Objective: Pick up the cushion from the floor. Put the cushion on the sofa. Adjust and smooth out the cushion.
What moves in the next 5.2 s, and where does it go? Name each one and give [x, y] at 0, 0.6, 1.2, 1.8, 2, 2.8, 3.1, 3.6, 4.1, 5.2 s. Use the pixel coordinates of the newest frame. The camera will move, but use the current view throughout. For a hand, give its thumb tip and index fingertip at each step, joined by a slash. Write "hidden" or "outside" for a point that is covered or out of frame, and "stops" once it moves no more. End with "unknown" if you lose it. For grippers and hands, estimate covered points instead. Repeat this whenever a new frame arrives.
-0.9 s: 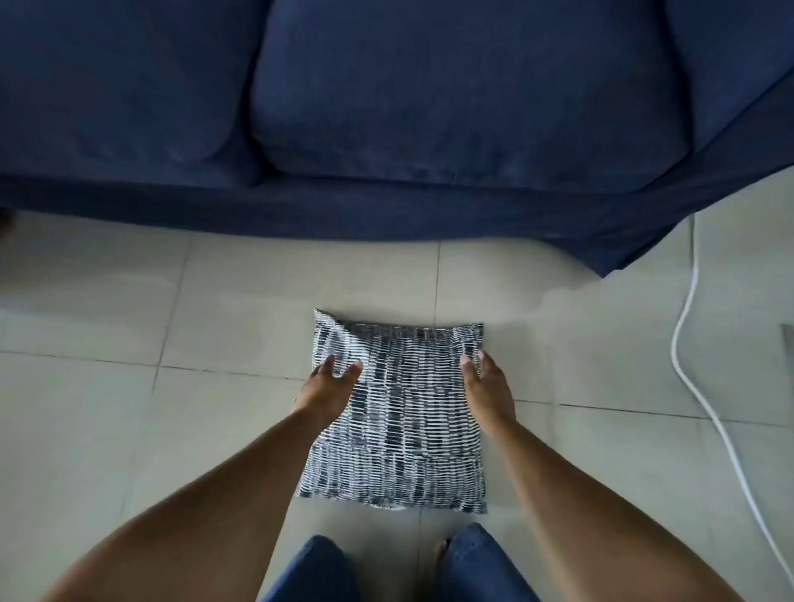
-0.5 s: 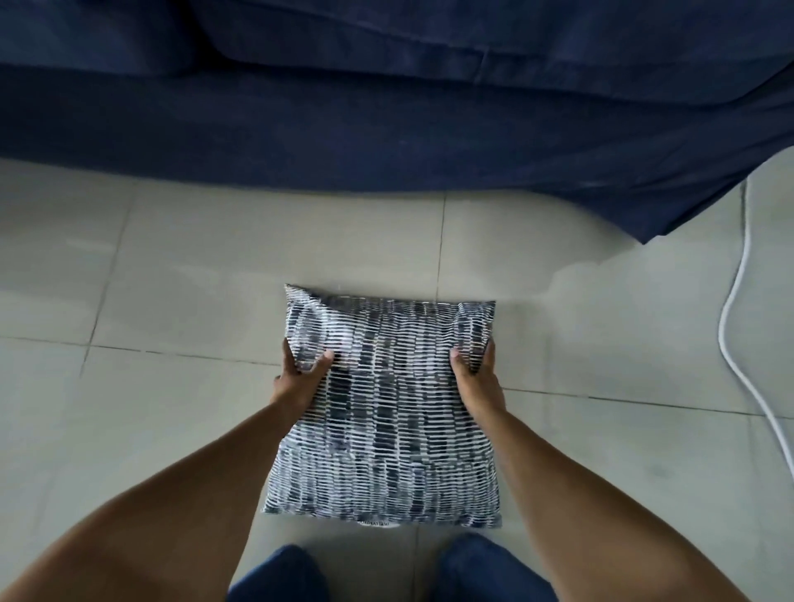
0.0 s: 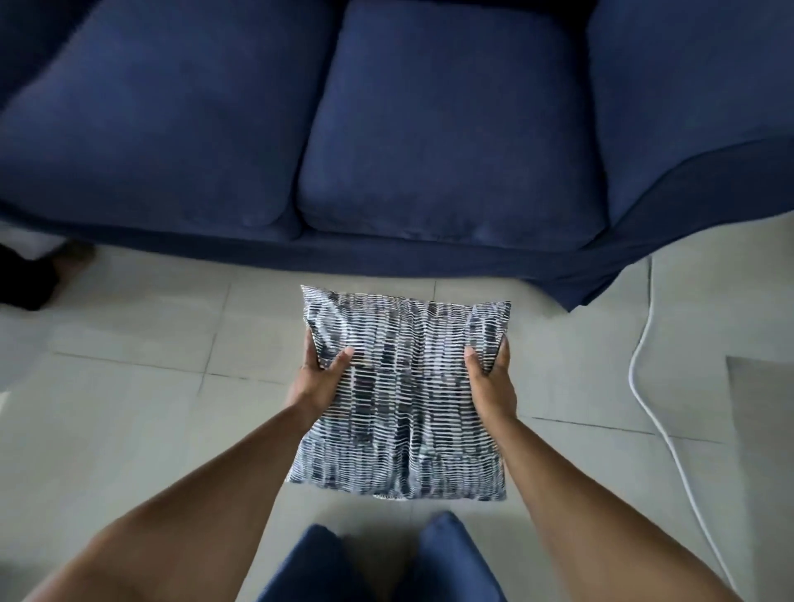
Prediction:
black and white patterned cushion: [402, 395] [746, 139] outside outside outside outside outside outside outside outside
left hand: [352, 343]/[311, 324] outside outside outside outside outside outside outside outside outside
right hand: [469, 349]/[502, 336] outside outside outside outside outside outside outside outside outside

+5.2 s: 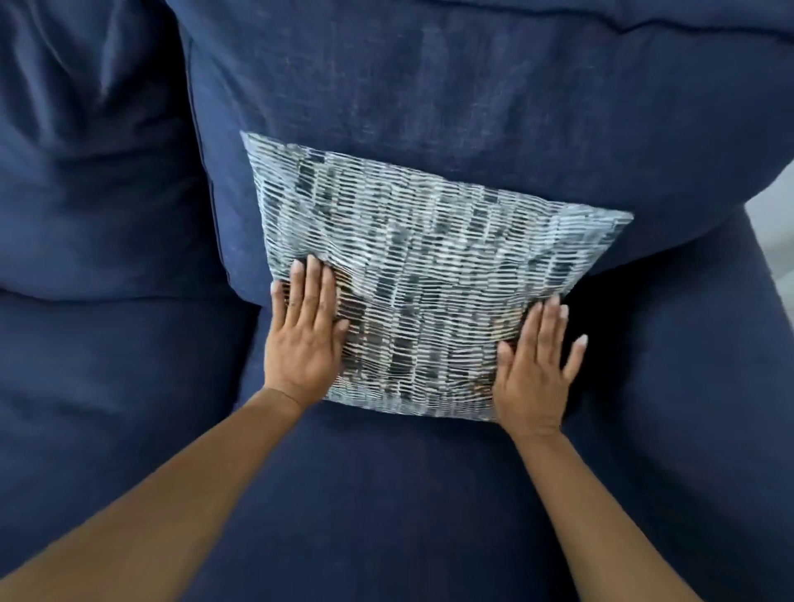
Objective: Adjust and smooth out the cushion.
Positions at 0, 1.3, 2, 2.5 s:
left hand: [338, 315]/[317, 268] [402, 222]/[395, 159] [294, 141]/[304, 156] [390, 240]/[378, 180]
right hand: [509, 341]/[547, 307] [445, 232]/[466, 177] [575, 203]/[565, 215] [443, 257]/[456, 195]

